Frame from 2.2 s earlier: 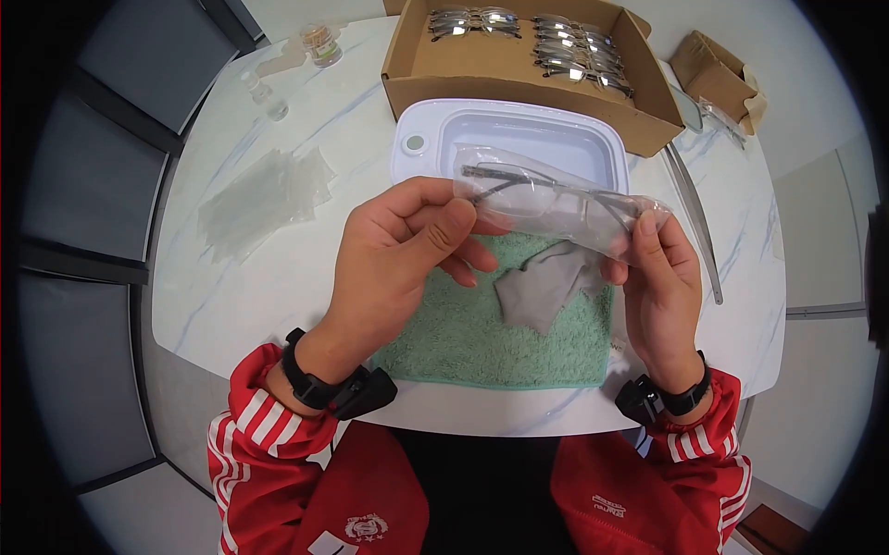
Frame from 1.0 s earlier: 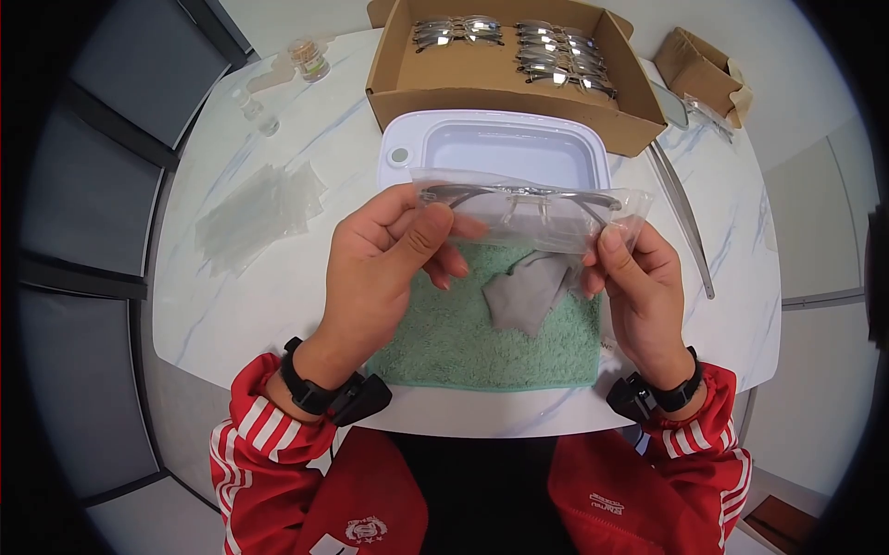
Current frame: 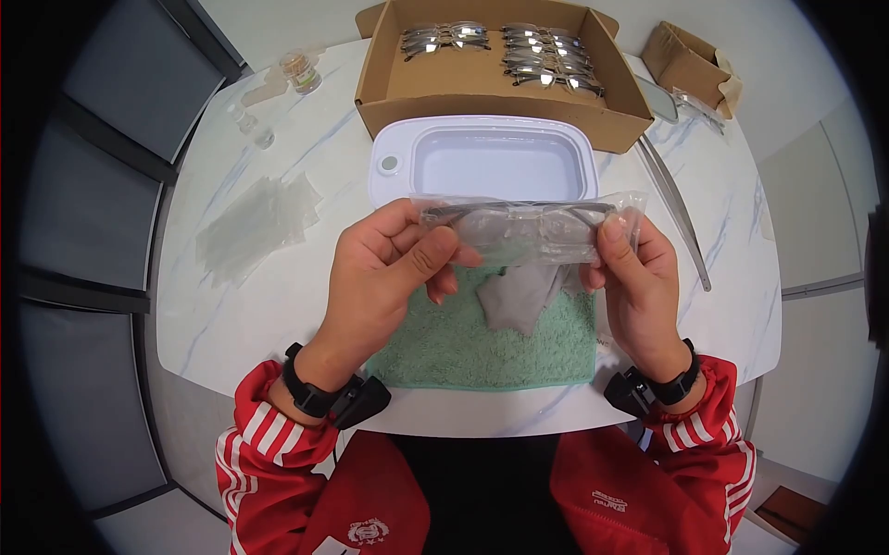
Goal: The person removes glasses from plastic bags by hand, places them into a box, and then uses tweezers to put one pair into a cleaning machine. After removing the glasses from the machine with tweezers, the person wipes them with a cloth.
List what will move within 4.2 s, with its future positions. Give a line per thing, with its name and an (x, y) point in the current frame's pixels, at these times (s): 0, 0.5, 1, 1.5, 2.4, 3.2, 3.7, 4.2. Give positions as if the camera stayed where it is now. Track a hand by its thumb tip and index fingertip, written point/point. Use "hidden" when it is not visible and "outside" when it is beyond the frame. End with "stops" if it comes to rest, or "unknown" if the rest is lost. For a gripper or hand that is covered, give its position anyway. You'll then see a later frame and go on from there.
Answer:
glasses in a clear plastic bag: (528, 229) (521, 228) (513, 225) (523, 231) (522, 236) (521, 236) (545, 243) (730, 129)
left hand: (446, 231)/(459, 221) (450, 237)/(459, 206) (426, 216)/(444, 201) (458, 240)/(460, 212) (449, 232)/(462, 212) (415, 210)/(461, 206) (446, 230)/(460, 223) (427, 230)/(450, 237)
right hand: (615, 219)/(593, 241) (608, 221)/(594, 244) (577, 251)/(577, 228) (624, 214)/(599, 234) (618, 215)/(584, 230) (622, 212)/(594, 229) (618, 214)/(588, 216) (782, 154)/(771, 151)

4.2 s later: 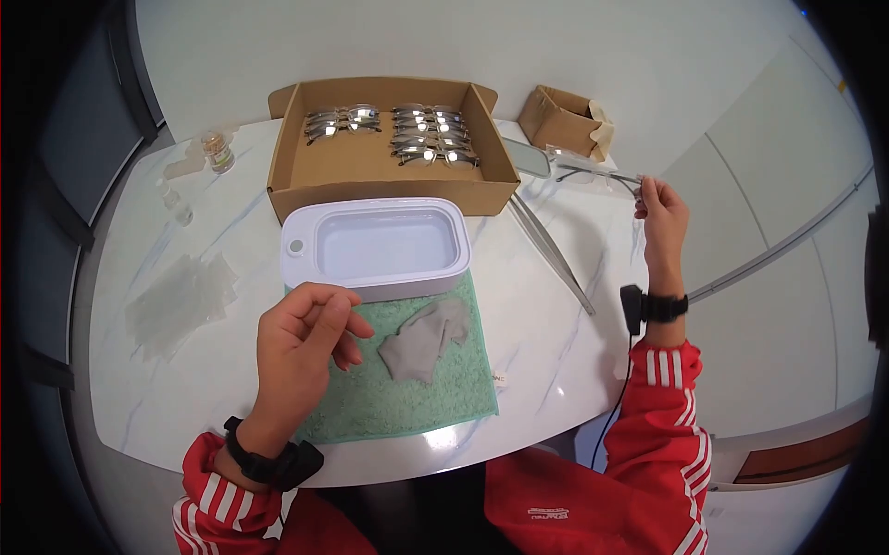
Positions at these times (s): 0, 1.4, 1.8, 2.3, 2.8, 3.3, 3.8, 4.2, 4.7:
glasses in a clear plastic bag: (594, 172) (571, 166) stops
long metal tweezers: (551, 253) (551, 253) (550, 244) (589, 208) (518, 165) (508, 151) stops
left hand: (337, 298)/(356, 303) (304, 280)/(324, 299) (309, 291)/(330, 305) (297, 288)/(320, 305) (210, 261)/(236, 266) (208, 270)/(229, 272) (211, 271)/(232, 274) (216, 271)/(237, 273) unknown
right hand: (646, 180)/(636, 181) (578, 181)/(586, 165) (538, 225)/(550, 218) (577, 204)/(584, 207) (514, 171)/(520, 156) (507, 162)/(510, 145) (506, 168)/(509, 147) (505, 169)/(505, 151) (500, 170)/(498, 148)

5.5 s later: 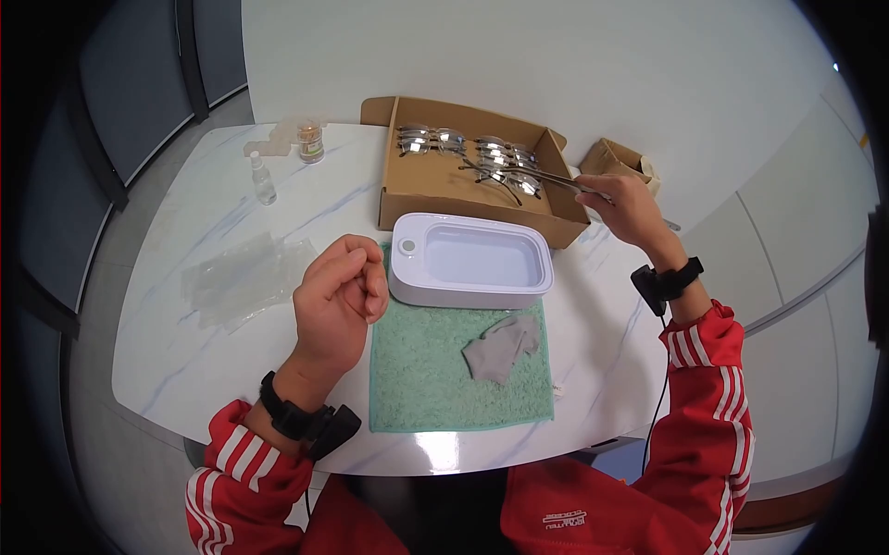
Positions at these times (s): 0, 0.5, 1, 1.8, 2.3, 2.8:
long metal tweezers: (586, 190) (606, 180) (612, 231) (583, 260) (574, 257) (573, 252)
thin-framed glasses with dark temple tips: (500, 178) (525, 142) (534, 173) (473, 259) (480, 256) (480, 249)
left hand: (354, 249)/(372, 256) (354, 246)/(372, 255) (339, 238)/(358, 246) stops
right hand: (586, 198)/(582, 183) (613, 190)/(610, 178) (625, 238)/(608, 226) (602, 275)/(596, 258) stops

